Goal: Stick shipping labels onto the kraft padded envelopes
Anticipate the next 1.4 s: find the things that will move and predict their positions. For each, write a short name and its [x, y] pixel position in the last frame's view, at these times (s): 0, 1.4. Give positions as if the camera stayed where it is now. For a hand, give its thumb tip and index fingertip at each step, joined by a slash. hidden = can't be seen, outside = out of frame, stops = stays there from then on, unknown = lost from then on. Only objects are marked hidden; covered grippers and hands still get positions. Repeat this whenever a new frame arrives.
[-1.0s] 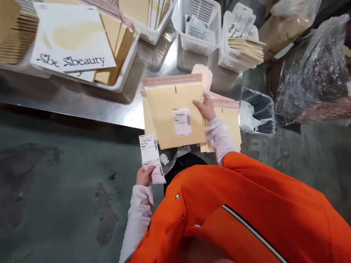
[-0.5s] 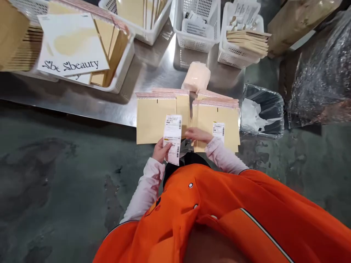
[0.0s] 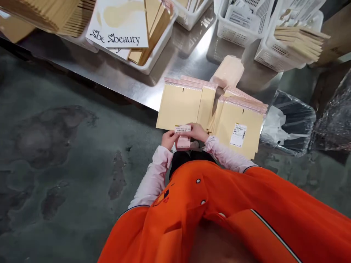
kraft padded envelope: [179, 105] [235, 127]
strip of white shipping labels: [183, 136] [175, 127]
right hand: [180, 135]/[181, 131] [249, 119]/[260, 114]

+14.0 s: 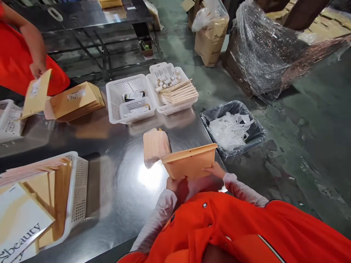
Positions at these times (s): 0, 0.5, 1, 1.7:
stack of kraft padded envelopes: [190, 162] [254, 160] [332, 156] [260, 135]

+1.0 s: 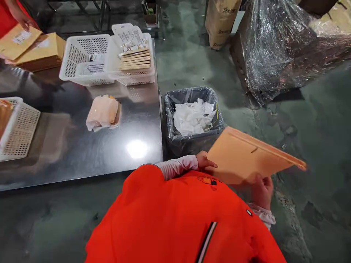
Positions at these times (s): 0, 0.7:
stack of kraft padded envelopes: [250, 159] [197, 125]
left hand: [217, 167]/[216, 162] [190, 149]/[186, 147]
right hand: [254, 173]/[256, 172] [211, 132]/[212, 131]

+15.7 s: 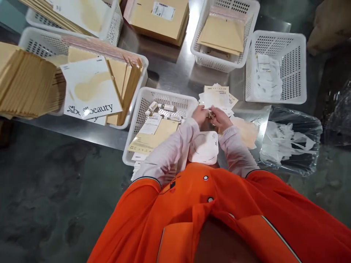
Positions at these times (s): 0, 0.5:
right hand: [208, 106]/[205, 109] [204, 123]/[206, 115]

